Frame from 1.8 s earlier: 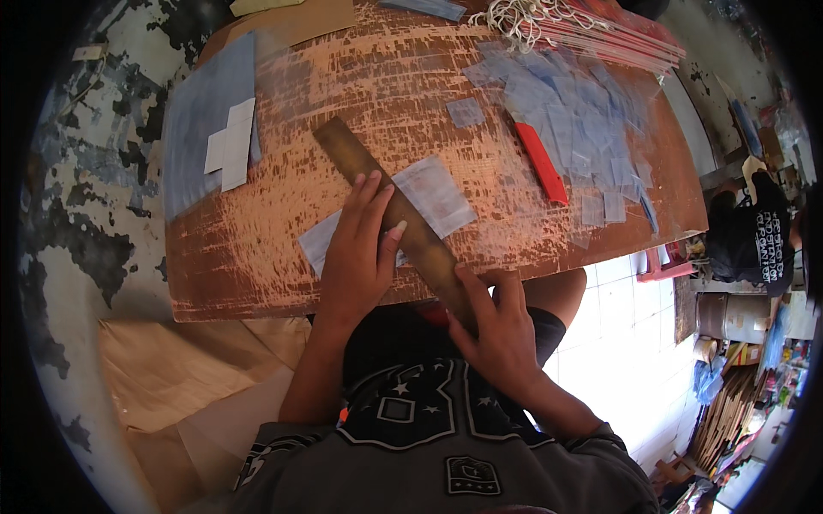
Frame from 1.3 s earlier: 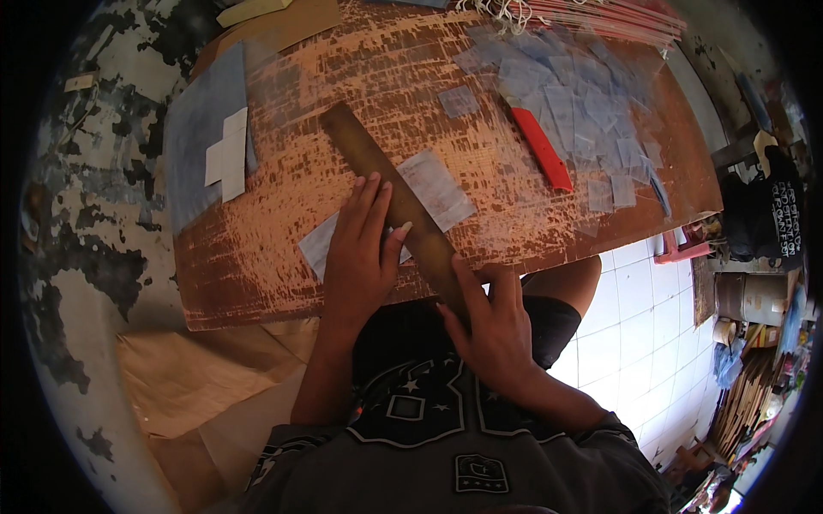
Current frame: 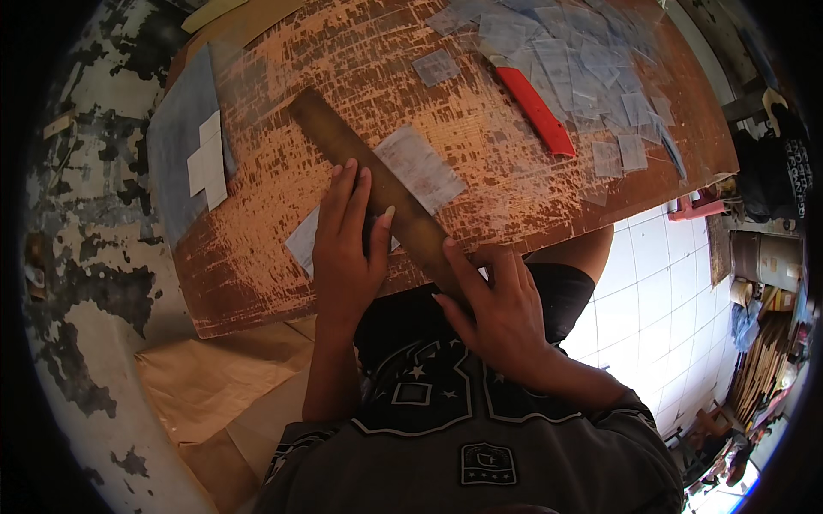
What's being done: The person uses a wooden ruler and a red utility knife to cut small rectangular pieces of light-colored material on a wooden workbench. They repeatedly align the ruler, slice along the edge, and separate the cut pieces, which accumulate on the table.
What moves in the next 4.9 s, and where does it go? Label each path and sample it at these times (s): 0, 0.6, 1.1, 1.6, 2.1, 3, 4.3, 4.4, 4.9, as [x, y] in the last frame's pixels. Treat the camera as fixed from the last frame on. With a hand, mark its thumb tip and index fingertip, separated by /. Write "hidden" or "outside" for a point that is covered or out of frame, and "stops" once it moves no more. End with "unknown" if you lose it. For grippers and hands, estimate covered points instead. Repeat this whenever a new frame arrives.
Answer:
long brown ruler: [393, 203] [393, 204] [391, 198] [392, 199] [405, 212] stops
red utility knife: [535, 109] [535, 109] [535, 109] [535, 109] [525, 108] [522, 94] [437, 184] [426, 183] [417, 180]
left hand: [386, 212]/[367, 170] [387, 214]/[365, 170] [388, 214]/[367, 170] [391, 215]/[370, 172] [387, 214]/[368, 173] [393, 213]/[375, 174] [410, 217]/[380, 172] stops
right hand: [445, 300]/[450, 240] [444, 300]/[450, 244] [443, 301]/[451, 242] [448, 289]/[464, 229] [526, 152]/[544, 106] [537, 125]/[544, 106] [465, 208]/[440, 164] [456, 211]/[430, 169] [454, 213]/[423, 174]

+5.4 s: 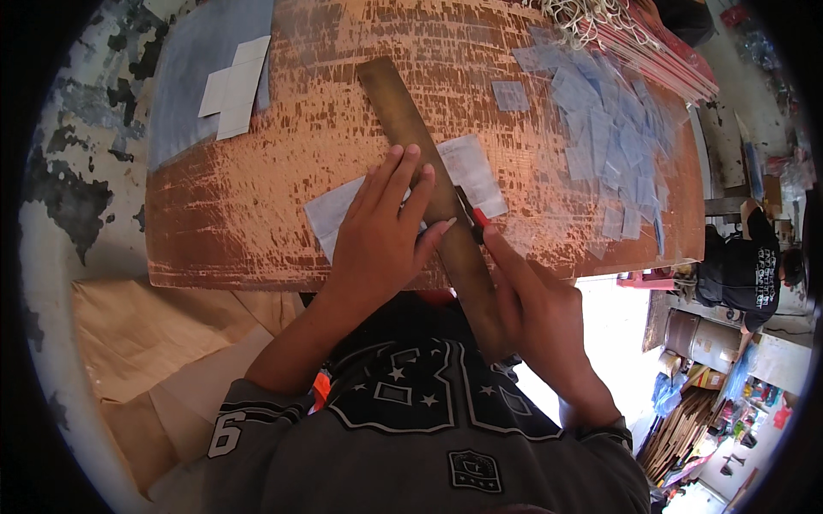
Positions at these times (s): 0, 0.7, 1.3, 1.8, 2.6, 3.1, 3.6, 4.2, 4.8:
red utility knife: [482, 229] [474, 183] [465, 190] [511, 255] [463, 180] [552, 151] [557, 151] [559, 169] [559, 169]
long translucent plastic strip: [405, 200] [405, 200] [405, 200] [405, 200] [405, 200] [405, 200] [425, 205] [402, 205] [404, 205]
left hand: [443, 224]/[428, 170] [439, 220]/[426, 167] [440, 223]/[426, 171] [436, 220]/[423, 168] [436, 223]/[425, 170] [433, 223]/[423, 170] [376, 213]/[376, 162] [331, 249]/[322, 200] [333, 249]/[324, 200]
right hand: [503, 277]/[492, 232] [488, 220]/[484, 173] [481, 238]/[469, 189] [533, 303]/[524, 262] [483, 223]/[471, 179] [552, 183]/[565, 142] [536, 189]/[551, 154] [484, 215]/[476, 183] [486, 219]/[478, 183]

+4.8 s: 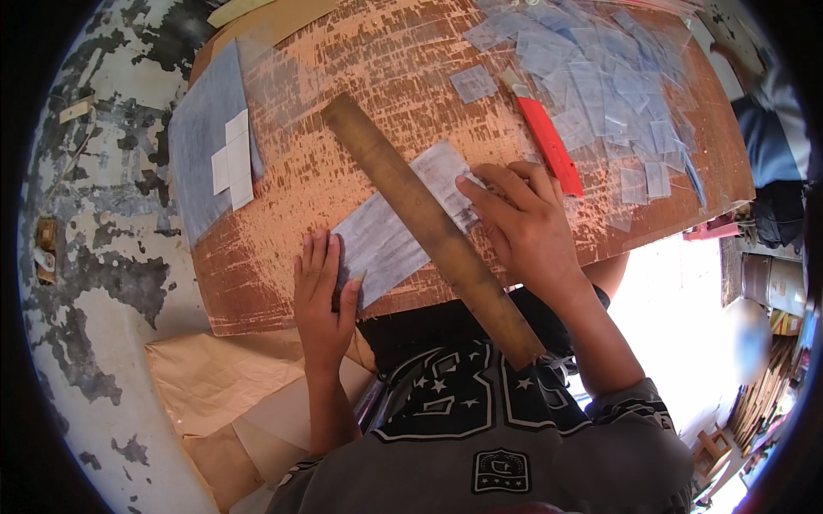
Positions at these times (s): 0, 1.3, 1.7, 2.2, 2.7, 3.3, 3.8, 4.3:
left hand: [353, 278]/[335, 237] [418, 194]/[380, 152] stops
right hand: [490, 218]/[468, 185] [483, 316]/[489, 267] [475, 321]/[485, 267] stops

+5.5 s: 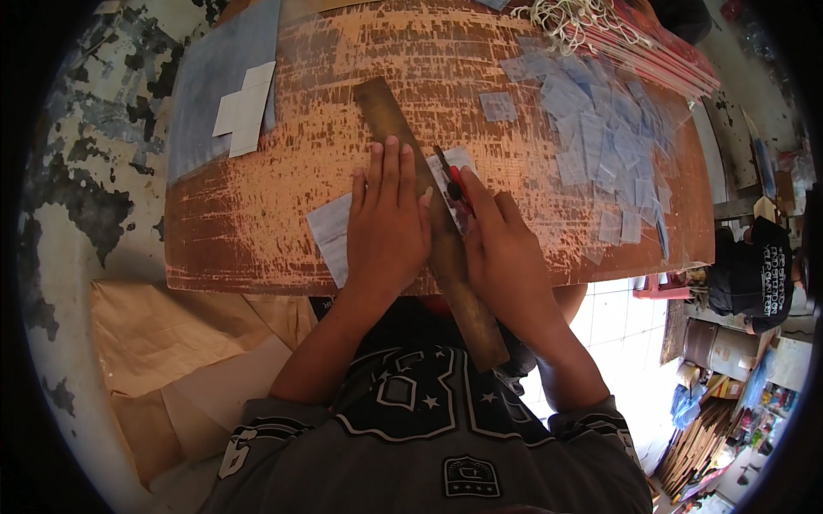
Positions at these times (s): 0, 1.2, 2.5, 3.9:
red utility knife: [460, 190] [491, 284] [489, 252] [450, 190]
right hand: [475, 227]/[470, 174] [500, 327]/[500, 266] [514, 296]/[500, 242] [448, 212]/[459, 176]

